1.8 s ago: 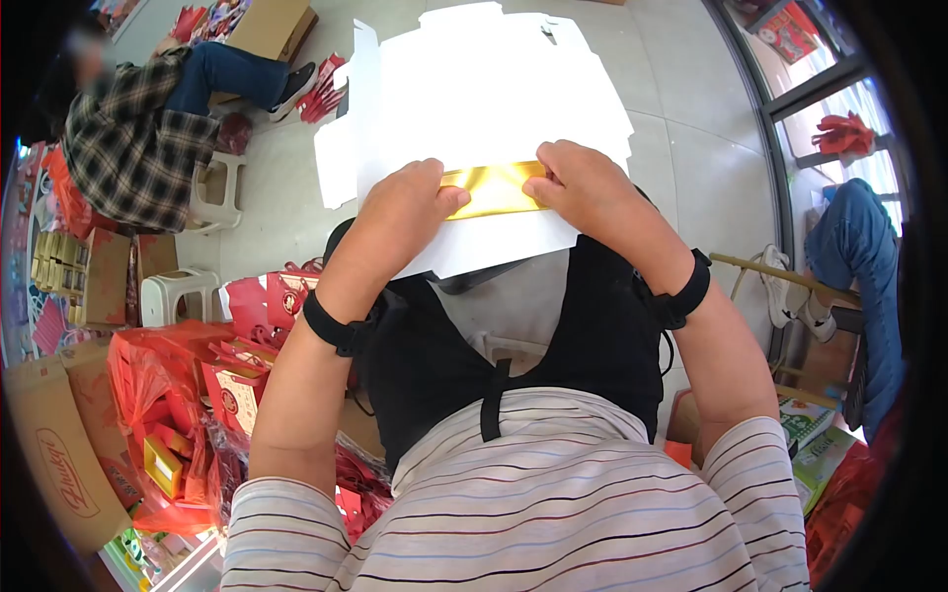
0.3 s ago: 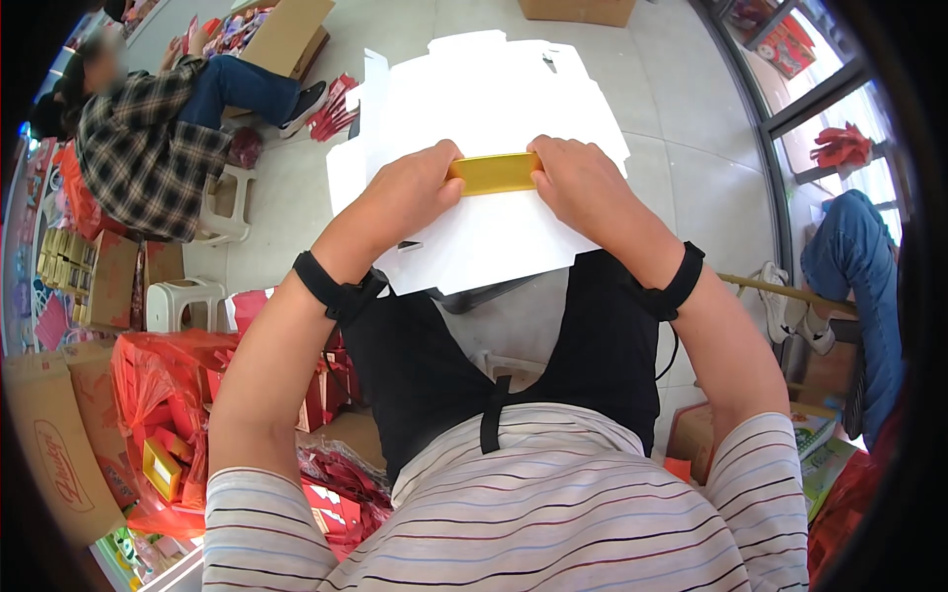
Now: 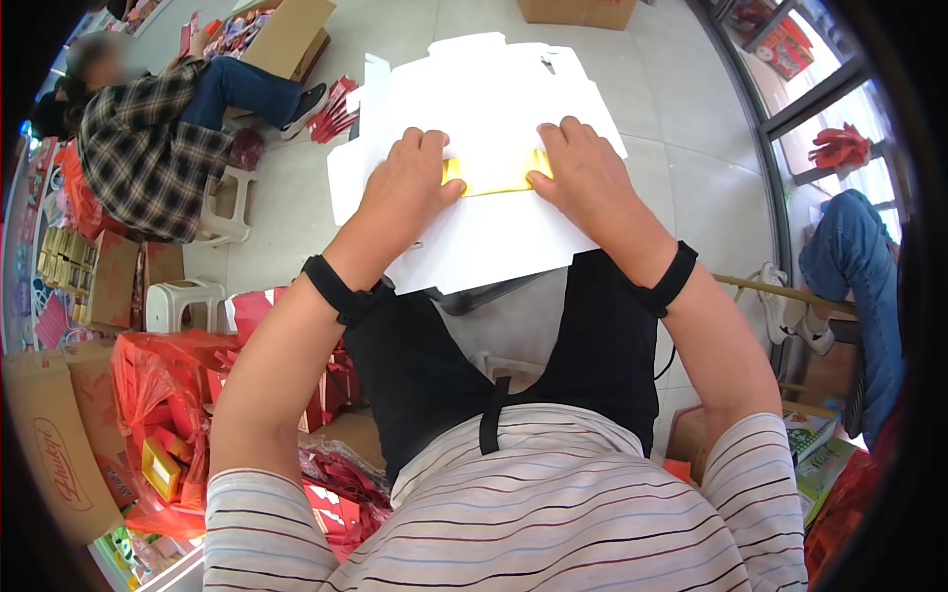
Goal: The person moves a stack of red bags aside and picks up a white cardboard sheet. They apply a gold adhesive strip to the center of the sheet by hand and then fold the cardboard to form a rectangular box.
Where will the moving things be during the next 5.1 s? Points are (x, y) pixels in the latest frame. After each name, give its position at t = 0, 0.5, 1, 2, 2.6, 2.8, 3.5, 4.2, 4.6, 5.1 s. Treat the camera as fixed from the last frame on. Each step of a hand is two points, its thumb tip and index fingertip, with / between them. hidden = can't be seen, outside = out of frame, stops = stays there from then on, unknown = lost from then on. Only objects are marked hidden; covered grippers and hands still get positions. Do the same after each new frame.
white and gold cardboard box blank: (486, 121) (496, 124) (483, 120) (480, 121) (504, 162) (498, 169) (470, 150) (472, 141) stops
left hand: (454, 180)/(441, 145) (480, 230)/(481, 184) (504, 238)/(492, 187) (480, 182)/(491, 165) (395, 141)/(414, 128) (420, 178)/(450, 154) (464, 264)/(462, 242) (454, 208)/(433, 206) (461, 206)/(431, 208) (462, 205)/(432, 208)
right hand: (539, 168)/(547, 147) (510, 239)/(502, 191) (520, 239)/(509, 192) (635, 204)/(613, 159) (575, 252)/(553, 228) (534, 265)/(514, 243) (550, 238)/(539, 225) (533, 193)/(547, 183) (528, 194)/(540, 186) (525, 192)/(539, 182)

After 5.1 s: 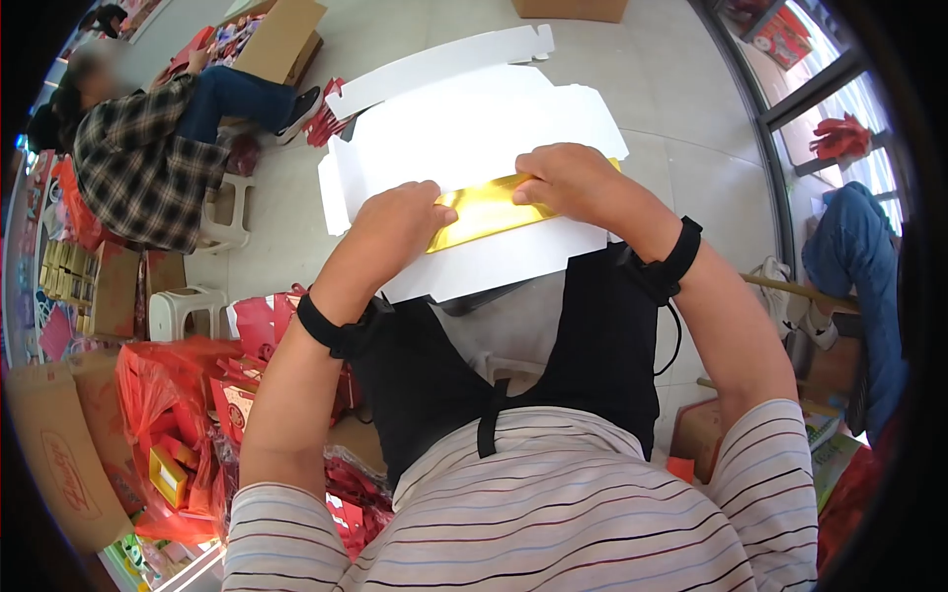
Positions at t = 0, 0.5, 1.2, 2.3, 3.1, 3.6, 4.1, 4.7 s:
white and gold cardboard box blank: (467, 142) (469, 141) (458, 138) (463, 138) (459, 137) (469, 135) (491, 140) (476, 177)
left hand: (452, 213)/(422, 216) (467, 247)/(457, 207) (468, 241)/(453, 212) (469, 227)/(469, 199) (450, 259)/(444, 214) (432, 223)/(425, 197) (416, 214)/(434, 203) (392, 177)/(422, 156)
right hand: (516, 196)/(532, 186) (518, 198)/(526, 174) (539, 218)/(521, 192) (514, 240)/(501, 198) (545, 244)/(528, 199) (583, 220)/(571, 191) (645, 190)/(631, 129) (556, 296)/(527, 251)

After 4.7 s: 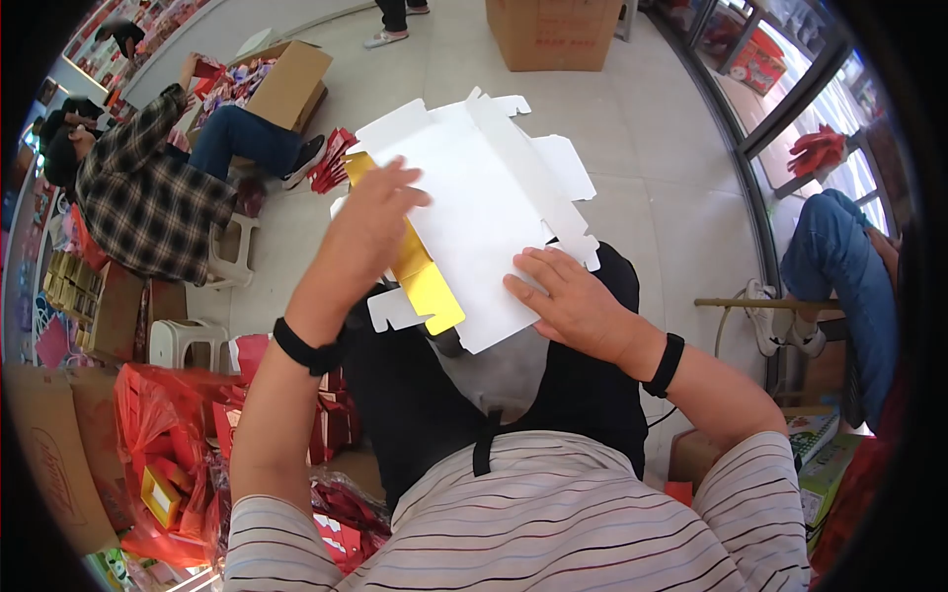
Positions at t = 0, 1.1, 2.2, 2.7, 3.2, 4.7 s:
white and gold cardboard box blank: (467, 219) (450, 181) (450, 181) (452, 180) (450, 181) (452, 172)
left hand: (397, 218)/(422, 200) (439, 246)/(422, 259) (438, 242)/(411, 247) (437, 250)/(417, 242) (447, 269)/(444, 247) (448, 242)/(441, 222)
right hand: (540, 323)/(512, 282) (500, 235)/(520, 236) (498, 234)/(503, 225) (495, 240)/(501, 228) (496, 238)/(502, 226) (507, 234)/(500, 203)

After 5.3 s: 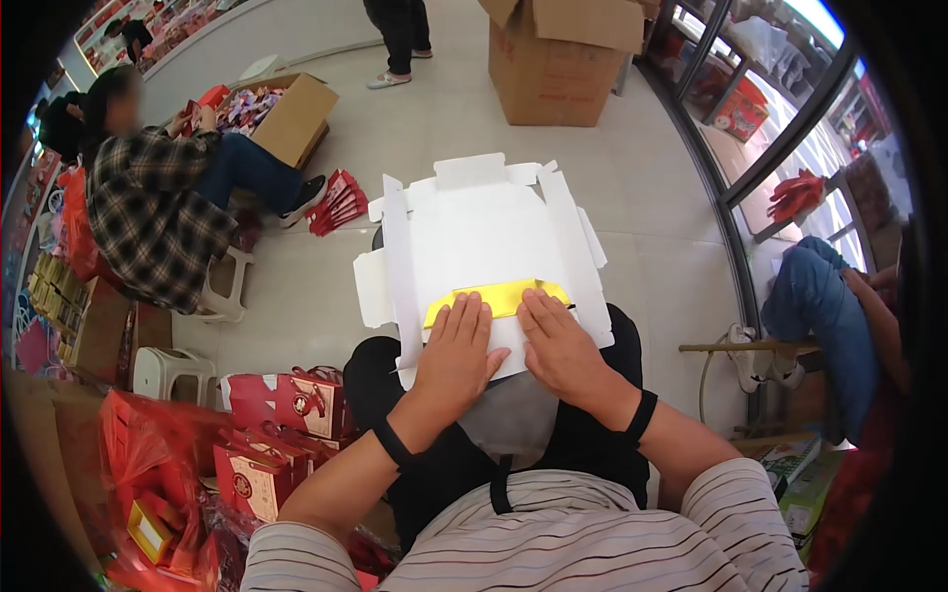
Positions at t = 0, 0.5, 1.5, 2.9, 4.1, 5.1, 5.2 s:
white and gold cardboard box blank: (486, 240) (481, 243) (496, 266) (502, 308) (518, 301) (513, 271) (513, 271)
left hand: (502, 349)/(487, 305) (490, 355)/(473, 310) (477, 354)/(485, 341) (463, 363)/(456, 335) (479, 346)/(464, 350) (501, 342)/(511, 321) (504, 343)/(517, 322)
right hand: (529, 345)/(522, 306) (543, 345)/(532, 306) (611, 283)/(595, 274) (566, 319)/(562, 288) (563, 366)/(564, 357) (547, 334)/(556, 333) (548, 334)/(557, 332)

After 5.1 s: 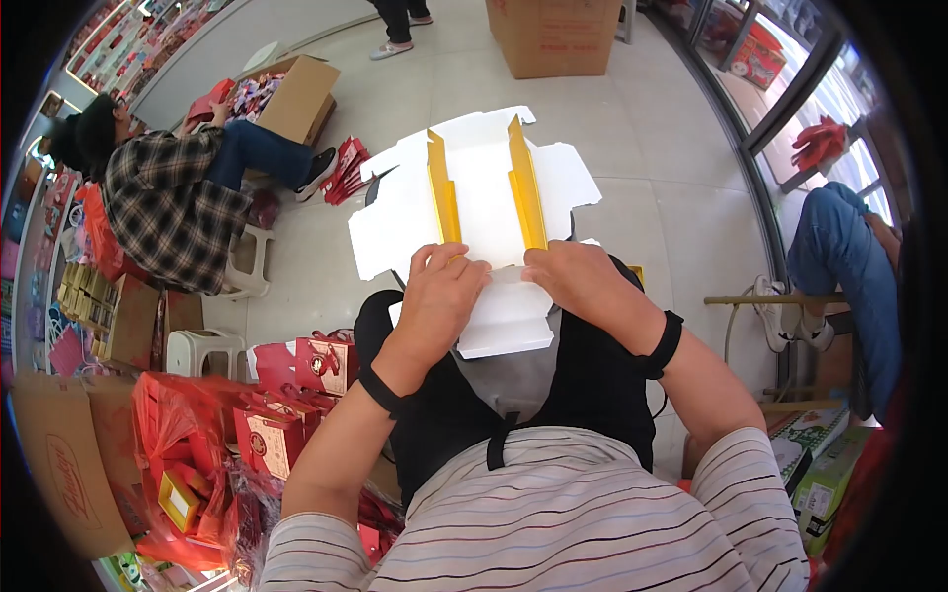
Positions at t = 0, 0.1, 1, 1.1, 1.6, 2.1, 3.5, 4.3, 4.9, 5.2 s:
white and gold cardboard box blank: (487, 210) (487, 210) (490, 217) (489, 215) (491, 213) (493, 210) (493, 193) (486, 199) (512, 203) (499, 218)
left hand: (481, 283)/(489, 261) (482, 284)/(494, 262) (437, 309)/(441, 287) (442, 336)/(443, 312) (455, 320)/(464, 290) (461, 296)/(485, 258) (480, 281)/(481, 257) (469, 280)/(472, 264) (521, 258)/(495, 239) (525, 270)/(510, 254)
right hand: (529, 274)/(540, 273) (530, 273)/(541, 272) (539, 275)/(549, 270) (538, 274)/(545, 269) (538, 272)/(546, 268) (537, 270)/(546, 268) (531, 279)/(538, 249) (534, 274)/(542, 258) (509, 314)/(512, 287) (493, 341)/(493, 310)

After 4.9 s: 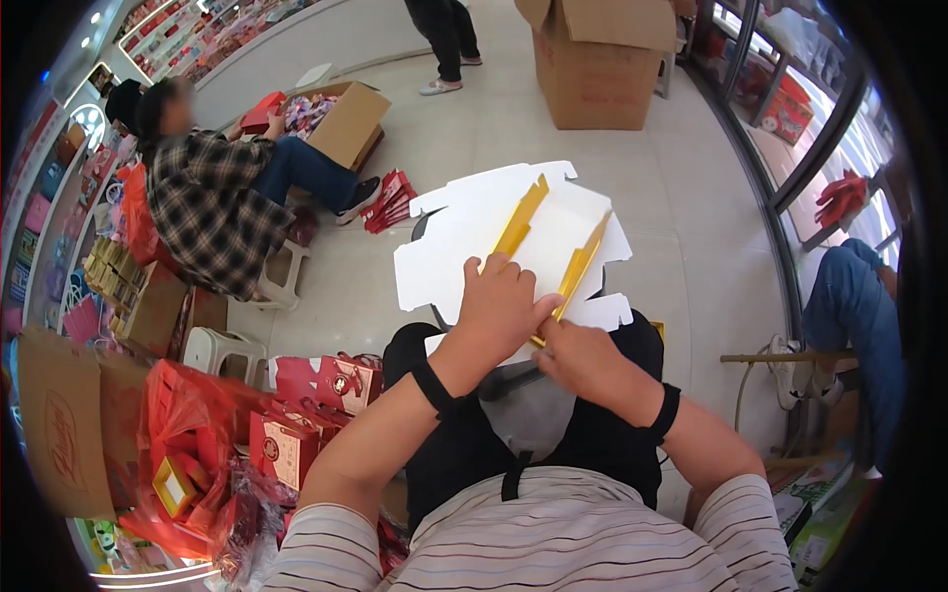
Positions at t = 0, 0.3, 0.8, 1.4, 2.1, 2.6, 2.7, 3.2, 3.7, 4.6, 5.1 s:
white and gold cardboard box blank: (551, 255) (538, 267) (515, 281) (514, 303) (506, 278) (502, 271) (504, 270) (501, 267) (502, 267) (501, 272) (507, 261)
left hand: (555, 306)/(533, 287) (557, 318)/(545, 302) (457, 303)/(478, 278) (489, 374)/(491, 319) (476, 302)/(469, 303) (493, 312)/(488, 307) (495, 310)/(494, 296) (500, 312)/(509, 283) (500, 315)/(498, 307) (475, 372)/(479, 339) (473, 337)/(482, 317)
right hand: (538, 357)/(543, 332) (521, 381)/(524, 352) (585, 285)/(577, 250) (584, 326)/(566, 296) (547, 299)/(556, 302) (540, 305)/(549, 305) (540, 306)/(548, 304) (540, 303)/(548, 302) (558, 313)/(542, 296) (544, 305)/(550, 302) (549, 301)/(551, 300)

